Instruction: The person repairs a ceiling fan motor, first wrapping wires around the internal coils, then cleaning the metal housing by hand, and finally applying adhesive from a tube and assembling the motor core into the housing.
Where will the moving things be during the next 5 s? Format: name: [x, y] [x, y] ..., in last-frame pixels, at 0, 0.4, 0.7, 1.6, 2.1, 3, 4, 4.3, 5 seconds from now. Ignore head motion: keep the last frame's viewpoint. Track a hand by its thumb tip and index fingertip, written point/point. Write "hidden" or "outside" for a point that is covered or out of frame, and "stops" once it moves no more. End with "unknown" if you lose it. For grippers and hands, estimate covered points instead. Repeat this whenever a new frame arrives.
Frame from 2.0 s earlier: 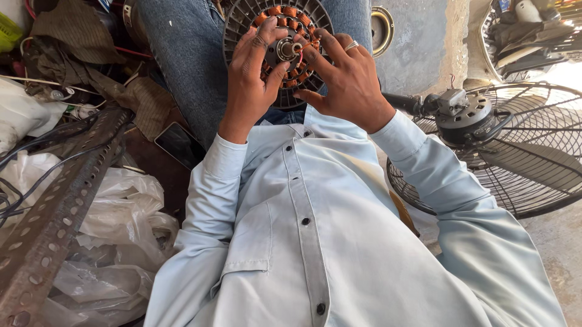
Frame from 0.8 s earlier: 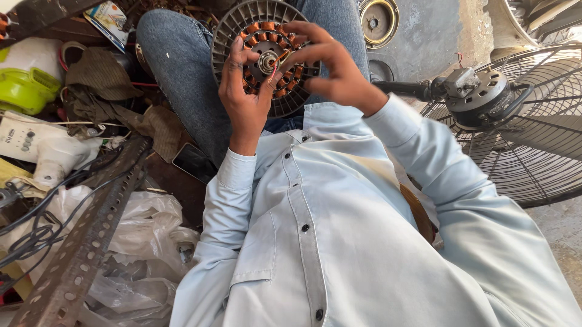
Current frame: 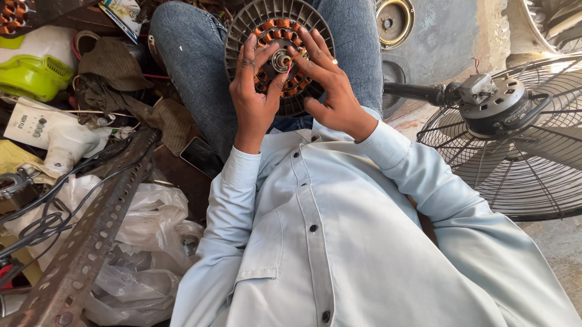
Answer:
fan motor with copper coils in a ribbed black housing: [279, 56] [280, 56] [282, 56] [279, 59] [276, 65] [268, 70] [271, 62] [271, 62] [274, 66]
left hand: [287, 70]/[253, 36] [287, 69]/[253, 35] [290, 70]/[256, 36] [287, 72]/[247, 48] [287, 77]/[230, 53] [286, 84]/[235, 55] [288, 74]/[242, 48] [289, 76]/[241, 49] [287, 78]/[241, 53]
right hand: [311, 101]/[290, 50] [318, 85]/[299, 48] [313, 87]/[284, 46] [307, 95]/[288, 58] [308, 76]/[279, 49] [305, 72]/[272, 41] [304, 107]/[286, 53] [312, 92]/[295, 37] [311, 103]/[289, 70]

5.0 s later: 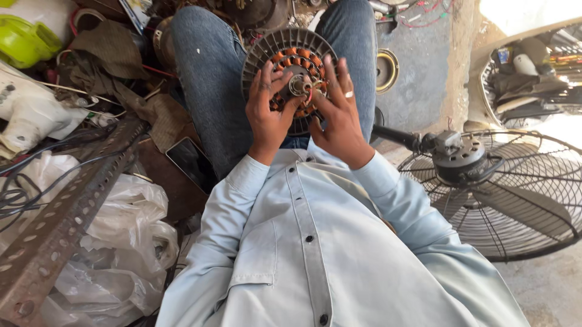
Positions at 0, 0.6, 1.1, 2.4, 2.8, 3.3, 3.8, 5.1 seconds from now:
fan motor with copper coils in a ribbed black housing: [293, 80] [287, 96] [287, 96] [287, 96] [287, 96] [287, 96] [287, 96] [284, 75]
white and blue plastic pouch: hidden outside outside [317, 191] [299, 165] [288, 150] [284, 149] hidden
left hand: [303, 93]/[269, 61] outside outside [308, 178]/[304, 168] [291, 146]/[296, 135] [276, 115]/[279, 107] [269, 110]/[273, 109] unknown
right hand: [319, 120]/[308, 86] [387, 83]/[394, 44] [387, 59]/[394, 29] [323, 163]/[358, 119] [302, 144]/[320, 105] [292, 120]/[299, 91] [284, 112]/[277, 91] [309, 121]/[321, 64]

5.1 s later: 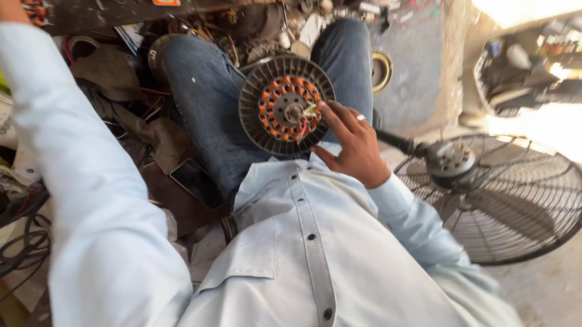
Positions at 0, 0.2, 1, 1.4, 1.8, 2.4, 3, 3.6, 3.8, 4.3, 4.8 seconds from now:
fan motor with copper coils in a ribbed black housing: [287, 105] [288, 100] [292, 99] [290, 99] [291, 100] [292, 98] stops
right hand: [315, 149]/[322, 100] [307, 146]/[315, 98] [305, 139]/[307, 95] [306, 137]/[310, 100] [316, 131]/[318, 104] [322, 133]/[313, 109] [332, 125]/[311, 95] [323, 141]/[317, 97] [317, 145]/[313, 96] [313, 143]/[313, 95] [325, 133]/[315, 95]

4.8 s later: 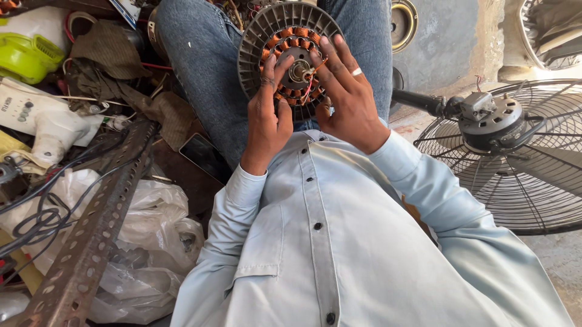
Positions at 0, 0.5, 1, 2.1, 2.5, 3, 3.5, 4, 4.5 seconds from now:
left hand: [280, 101]/[271, 52] [279, 102]/[271, 56] [279, 111]/[265, 66] [276, 110]/[264, 71] [278, 93]/[268, 48] [280, 108]/[268, 67] [280, 83]/[281, 32] [278, 108]/[263, 64] [277, 109]/[270, 62]
right hand: [327, 102]/[312, 56] [315, 111]/[306, 72] [315, 102]/[307, 57] [316, 109]/[312, 63] [319, 103]/[302, 58] [320, 111]/[306, 61] [319, 115]/[305, 64] [318, 118]/[305, 67] [319, 119]/[305, 70]

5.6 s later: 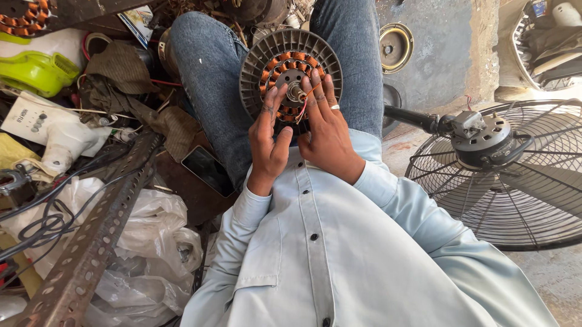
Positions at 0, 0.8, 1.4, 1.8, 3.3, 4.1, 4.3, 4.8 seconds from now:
left hand: [286, 127]/[273, 87] [285, 125]/[271, 86] [286, 133]/[268, 95] [271, 113]/[258, 77] [290, 103]/[276, 66] [297, 100]/[263, 80] stops
right hand: [306, 133]/[307, 79] [318, 131]/[302, 101] [315, 122]/[302, 92] [309, 127]/[294, 99] [330, 95]/[290, 84] [323, 119]/[305, 103] [311, 122]/[287, 104] [311, 129]/[291, 100]

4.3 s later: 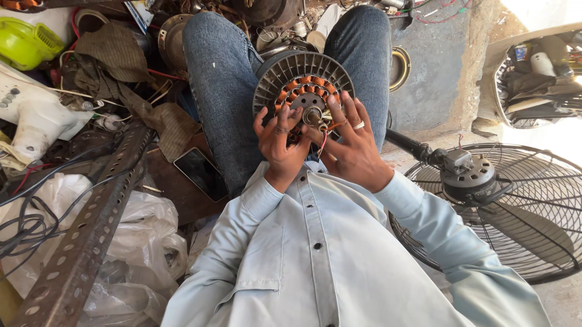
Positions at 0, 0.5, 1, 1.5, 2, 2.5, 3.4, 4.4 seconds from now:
right hand: [323, 145]/[306, 127] [321, 151]/[308, 123] [327, 141]/[319, 109] [327, 134]/[305, 107] [325, 156]/[322, 125] [336, 124]/[301, 112] [332, 140]/[311, 130] [320, 152]/[319, 114]

